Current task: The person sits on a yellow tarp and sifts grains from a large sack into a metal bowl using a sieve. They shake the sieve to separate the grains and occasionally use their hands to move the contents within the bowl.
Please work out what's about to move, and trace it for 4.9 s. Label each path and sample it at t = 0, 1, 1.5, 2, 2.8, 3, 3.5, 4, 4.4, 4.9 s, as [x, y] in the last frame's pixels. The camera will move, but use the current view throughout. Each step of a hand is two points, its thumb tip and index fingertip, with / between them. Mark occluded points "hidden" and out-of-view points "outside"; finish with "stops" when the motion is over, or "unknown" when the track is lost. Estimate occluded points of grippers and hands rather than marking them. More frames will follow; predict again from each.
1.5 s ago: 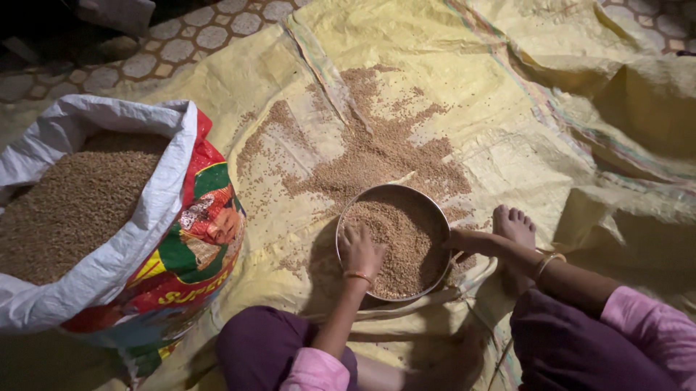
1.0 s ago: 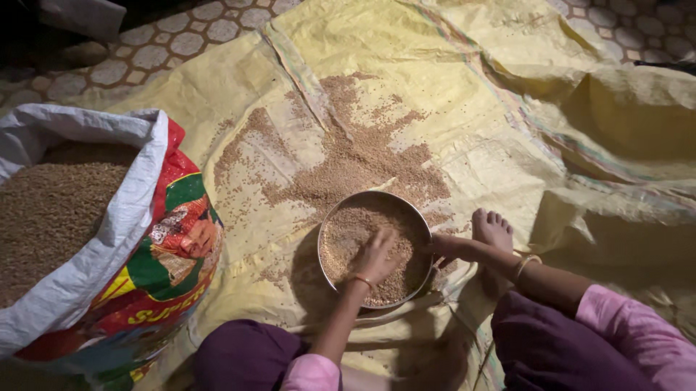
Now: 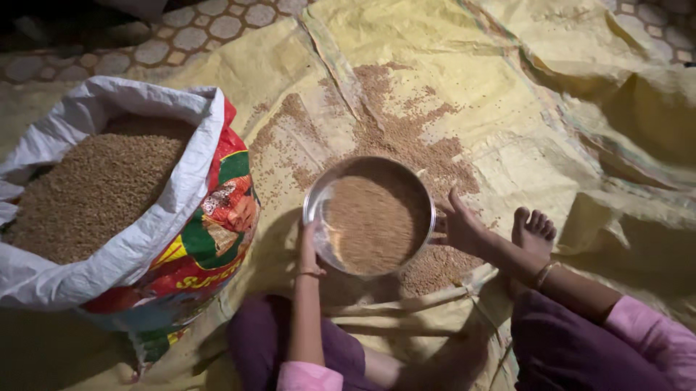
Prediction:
round metal sieve: [369, 216] [392, 224] [395, 228] [389, 212] [140, 21] [98, 31] [54, 151] [413, 19] [526, 130] [507, 138]
left hand: [324, 220]/[330, 220] [343, 224]/[332, 207] [346, 231]/[335, 210] [307, 217]/[307, 198] [351, 197]/[353, 193] [357, 198]/[359, 193] [365, 205]/[362, 200] [381, 228]/[374, 218] [450, 274]/[470, 263] [383, 211]/[364, 210]
right hand: [458, 192]/[426, 205] [446, 204]/[430, 225] [451, 210]/[434, 227] [447, 246]/[443, 208] outside [153, 30]/outside [193, 151]/[136, 71] [460, 80]/[504, 45] [542, 170]/[553, 177] [508, 178]/[539, 171]

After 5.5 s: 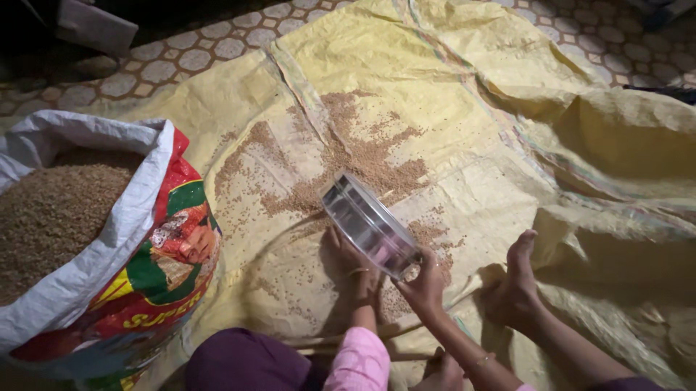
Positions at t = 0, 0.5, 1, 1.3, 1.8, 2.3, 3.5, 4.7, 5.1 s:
round metal sieve: [371, 226] [421, 208] [418, 195] [418, 195] [418, 195] [418, 195] [418, 195] [380, 248] [380, 253]
left hand: [355, 235]/[336, 226] [379, 198]/[369, 183] [371, 311]/[365, 275] [372, 257]/[341, 233] [345, 207]/[321, 193] [325, 214]/[332, 211] [339, 165]/[339, 164] [329, 266]/[336, 261] [323, 256]/[330, 251]
right hand: [390, 275]/[417, 250] [437, 248]/[443, 249] [414, 243]/[398, 250] [401, 262]/[426, 256] [350, 228]/[363, 208] [356, 211]/[346, 206] [418, 193]/[440, 175] [426, 204]/[406, 215] [434, 205]/[414, 222]

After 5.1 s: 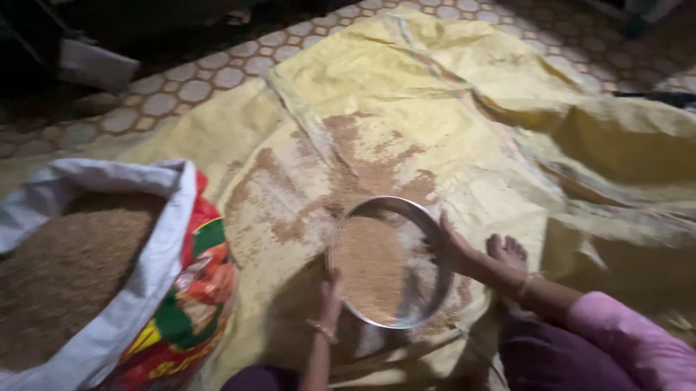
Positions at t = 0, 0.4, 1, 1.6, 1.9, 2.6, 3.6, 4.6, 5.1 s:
round metal sieve: [390, 262] [386, 260] [359, 259] [363, 264] [379, 264] [375, 264] [403, 269] [385, 282] [387, 286]
left hand: [334, 268]/[339, 262] [323, 261]/[334, 262] [299, 246]/[312, 253] [307, 258]/[308, 256] [329, 265]/[326, 258] [319, 265]/[322, 261] [344, 271]/[334, 255] [332, 274]/[327, 258] [342, 276]/[328, 257]
right hand: [443, 213]/[422, 229] [444, 217]/[422, 232] [434, 222]/[406, 248] [437, 232]/[410, 255] [443, 233]/[427, 250] [446, 228]/[426, 243] [461, 228]/[438, 248] [430, 262]/[425, 272] [435, 276]/[429, 283]

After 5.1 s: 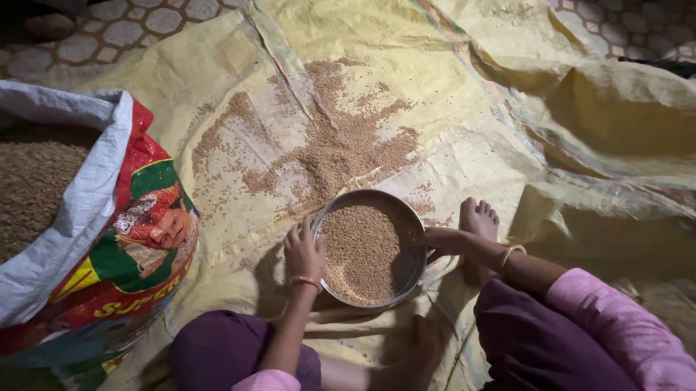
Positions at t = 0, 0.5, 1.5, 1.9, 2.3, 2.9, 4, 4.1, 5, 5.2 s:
left hand: [322, 237]/[308, 218] [391, 220]/[389, 215] [360, 212]/[360, 206] [384, 252]/[385, 250] [350, 226]/[357, 221] [354, 231]/[357, 221] [334, 236]/[335, 242] [332, 237]/[334, 241] [389, 248]/[395, 241] [365, 217]/[361, 208]
right hand: [416, 241]/[410, 248] [423, 264]/[406, 250] [416, 247]/[407, 248] [418, 245]/[411, 248] [417, 242]/[408, 245] [424, 260]/[404, 247] [414, 241]/[410, 245] [421, 261]/[405, 247] [415, 241]/[408, 246] [414, 239]/[408, 245]

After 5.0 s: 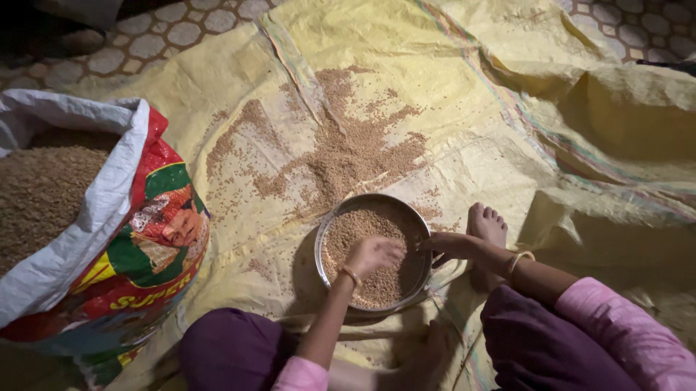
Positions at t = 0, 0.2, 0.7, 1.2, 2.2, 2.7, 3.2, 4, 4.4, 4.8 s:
left hand: [394, 250]/[400, 243] [371, 219]/[368, 210] [375, 271]/[377, 265] [364, 227]/[369, 219] [365, 280]/[370, 282] [382, 258]/[373, 229] [363, 247]/[368, 239] [376, 255]/[365, 225] [391, 230]/[379, 205] [402, 257]/[403, 247]

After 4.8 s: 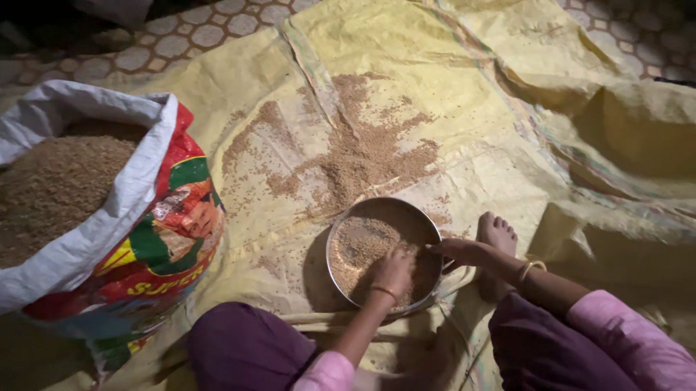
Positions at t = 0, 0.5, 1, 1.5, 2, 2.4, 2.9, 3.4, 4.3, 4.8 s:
round metal sieve: [385, 256] [386, 256] [386, 257] [388, 253] [386, 245] [400, 236] [377, 231] [346, 230] [376, 229] [392, 233]
left hand: [413, 264]/[414, 253] [357, 237]/[360, 228] [422, 285]/[426, 281] [380, 226]/[379, 213] [338, 223]/[335, 211] [350, 242]/[352, 246] [320, 226]/[330, 234] [297, 219]/[308, 228] [329, 232]/[316, 216] [328, 231]/[325, 228]
right hand: [432, 246]/[425, 250] [431, 247]/[431, 253] [432, 248]/[432, 254] [433, 234]/[429, 249] [436, 220]/[431, 239] [443, 210]/[433, 222] [446, 207]/[425, 220] [431, 212]/[399, 233] [451, 203]/[423, 225] [456, 204]/[437, 221]

